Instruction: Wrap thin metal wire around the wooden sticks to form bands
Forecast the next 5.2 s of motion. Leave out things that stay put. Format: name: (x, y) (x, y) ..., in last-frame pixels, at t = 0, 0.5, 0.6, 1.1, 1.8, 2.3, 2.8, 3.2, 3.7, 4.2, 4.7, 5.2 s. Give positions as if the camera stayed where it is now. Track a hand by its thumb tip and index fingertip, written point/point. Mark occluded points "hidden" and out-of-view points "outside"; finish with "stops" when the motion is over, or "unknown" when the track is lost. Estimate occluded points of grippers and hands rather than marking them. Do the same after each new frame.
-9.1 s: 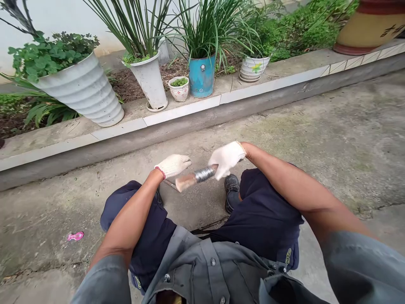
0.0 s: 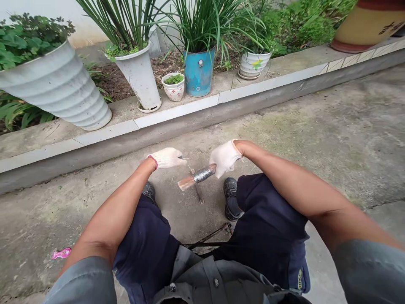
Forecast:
wooden stick with wire band: (209, 171) (206, 140) (204, 139) (210, 173) (199, 142) (212, 175) (205, 141) hidden hidden hidden hidden (204, 143)
bare wooden stick: (197, 187) (198, 186) (198, 187) (199, 184) (199, 179) (196, 176) (197, 176) (192, 174) (189, 172) (186, 170) (183, 169) (181, 167)
thin silver wire: (202, 175) (196, 140) (195, 139) (204, 176) (189, 140) (204, 180) (194, 141) (192, 164) (201, 143) (192, 160) (205, 150) (194, 142)
left hand: (188, 162)/(176, 165) (192, 158)/(183, 167) (191, 159)/(183, 167) (189, 166)/(180, 169) (197, 163)/(194, 171) (195, 165)/(186, 169) (198, 166)/(193, 172) (189, 154)/(185, 160) (202, 158)/(193, 168) (193, 161)/(187, 166) (197, 158)/(186, 166) (195, 165)/(188, 172)
right hand: (220, 180)/(222, 174) (207, 149)/(212, 146) (205, 150)/(212, 147) (221, 178)/(223, 174) (198, 153)/(204, 152) (221, 180)/(220, 175) (206, 152)/(210, 147) unknown

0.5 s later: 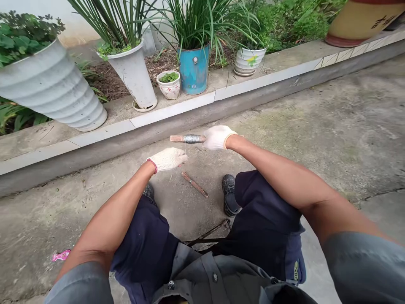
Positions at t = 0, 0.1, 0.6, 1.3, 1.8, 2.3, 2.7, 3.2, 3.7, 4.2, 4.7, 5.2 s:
wooden stick with wire band: (202, 139) (200, 138) (207, 171) (195, 141) (209, 174) (201, 140) hidden hidden hidden hidden (199, 142) (214, 153)
bare wooden stick: (195, 185) (195, 185) (196, 182) (196, 177) (193, 175) (194, 175) (189, 173) (186, 171) (183, 169) (179, 168) (178, 167) (176, 166)
thin silver wire: (192, 139) (191, 138) (200, 175) (185, 140) (201, 179) (190, 140) (189, 162) (196, 141) (189, 158) (201, 149) (190, 141) (202, 159)
left hand: (188, 157)/(180, 166) (187, 158)/(180, 167) (186, 164)/(177, 168) (193, 161)/(191, 169) (192, 164)/(183, 168) (194, 165)/(190, 171) (185, 153)/(182, 159) (199, 157)/(189, 167) (190, 160)/(185, 165) (193, 157)/(183, 166) (192, 163)/(185, 171) (187, 151)/(178, 158)
right hand: (204, 148)/(209, 144) (201, 149)/(208, 145) (217, 176)/(220, 171) (194, 152)/(201, 151) (218, 178)/(217, 173) (202, 151)/(206, 145) unknown

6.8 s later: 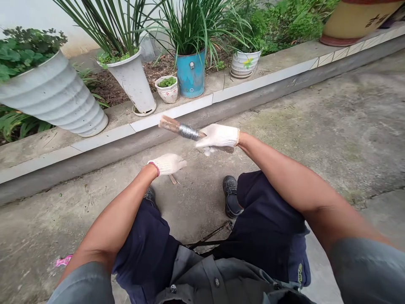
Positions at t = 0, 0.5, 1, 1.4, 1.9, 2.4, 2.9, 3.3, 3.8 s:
wooden stick with wire band: (197, 136) (212, 162) (196, 139) (207, 172) (199, 133) (204, 169) (199, 133) (200, 167) (206, 140)
bare wooden stick: (171, 176) (172, 175) (166, 180) (168, 177) (165, 183) (164, 186) (165, 184) (167, 187) (167, 187)
thin silver wire: (189, 133) (200, 167) (187, 138) (199, 177) (188, 129) (196, 173) (190, 131) (192, 170) (193, 141)
left hand: (187, 164)/(178, 171) (183, 155)/(176, 164) (188, 160)/(180, 168) (186, 160)/(179, 165) (188, 160)/(180, 167) (180, 150)/(174, 157) (188, 154)/(181, 163) (181, 151)/(177, 158) (190, 156)/(182, 164)
right hand: (196, 149)/(201, 147) (217, 169)/(216, 165) (197, 151)/(201, 150) (216, 178)/(217, 174) (195, 143)/(199, 143) (207, 173)/(210, 168) (198, 143)/(203, 141) (208, 179)/(210, 172) (207, 148)/(209, 145)

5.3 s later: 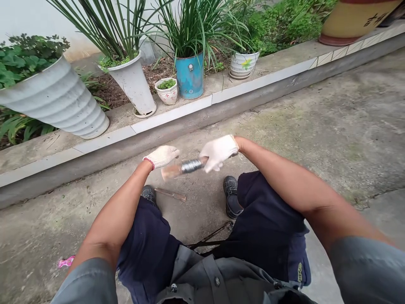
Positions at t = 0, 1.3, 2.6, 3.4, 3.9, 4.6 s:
wooden stick with wire band: (200, 164) (204, 167) hidden (199, 172) (205, 136) (202, 166)
bare wooden stick: (171, 194) (173, 192) (178, 200) (182, 206) (188, 210) (190, 212)
thin silver wire: (192, 166) (197, 171) (195, 152) (191, 176) (195, 134) (194, 170)
left hand: (180, 152)/(176, 159) (186, 154)/(181, 161) (188, 154)/(182, 160) (183, 149)/(179, 156) (190, 154)/(183, 163) (185, 152)/(178, 158)

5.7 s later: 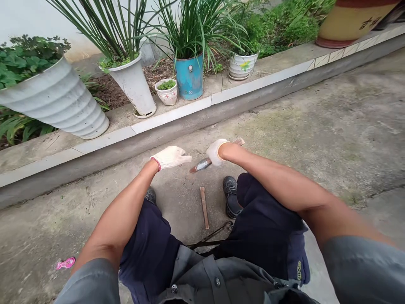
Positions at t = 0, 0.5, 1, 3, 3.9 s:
wooden stick with wire band: (214, 158) (194, 140) (212, 159) (201, 163) (192, 146)
bare wooden stick: (204, 208) (204, 208) (211, 203) (210, 191) (189, 194)
thin silver wire: (202, 165) (185, 138) (201, 164) (193, 165) (182, 145)
right hand: (215, 166)/(214, 163) (195, 152)/(199, 149) (216, 167)/(217, 164) (208, 175)/(212, 169) (192, 156)/(199, 154)

